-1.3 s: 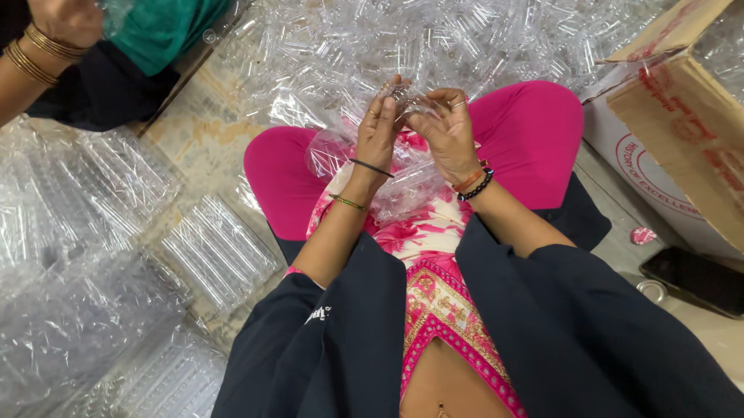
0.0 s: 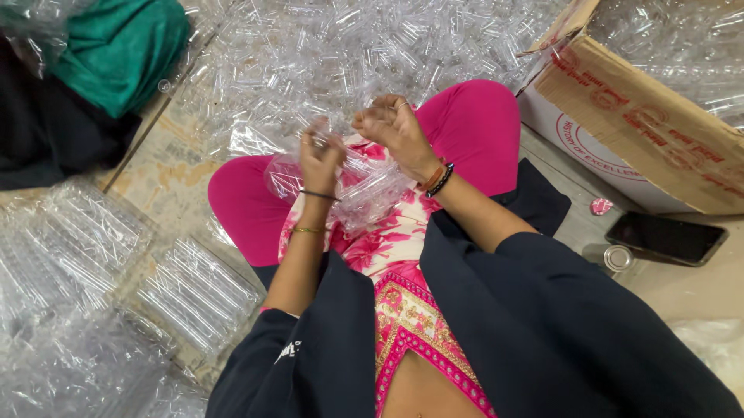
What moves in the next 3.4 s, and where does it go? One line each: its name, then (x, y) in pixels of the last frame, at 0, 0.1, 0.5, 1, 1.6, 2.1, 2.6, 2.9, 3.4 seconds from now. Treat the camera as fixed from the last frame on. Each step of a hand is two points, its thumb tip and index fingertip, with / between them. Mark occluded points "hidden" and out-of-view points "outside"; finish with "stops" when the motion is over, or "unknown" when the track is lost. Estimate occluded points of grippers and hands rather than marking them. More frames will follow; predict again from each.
clear plastic tubes: (329, 137) (343, 138) (335, 140) (363, 137) (405, 153) (399, 155) (387, 149) (382, 147) (367, 146)
left hand: (336, 137)/(315, 116) (349, 145)/(326, 119) (328, 140)/(324, 123) (355, 140)/(368, 138) (402, 173)/(398, 139) (410, 172)/(409, 139) (393, 163)/(383, 136) (387, 159)/(377, 129) (374, 155)/(362, 126)
right hand: (369, 123)/(372, 101) (369, 120)/(368, 103) (341, 161)/(343, 128) (371, 141)/(360, 126) (427, 143)/(423, 129) (411, 144)/(410, 122) (464, 70)/(486, 67) (472, 82)/(490, 79) (448, 96)/(460, 100)

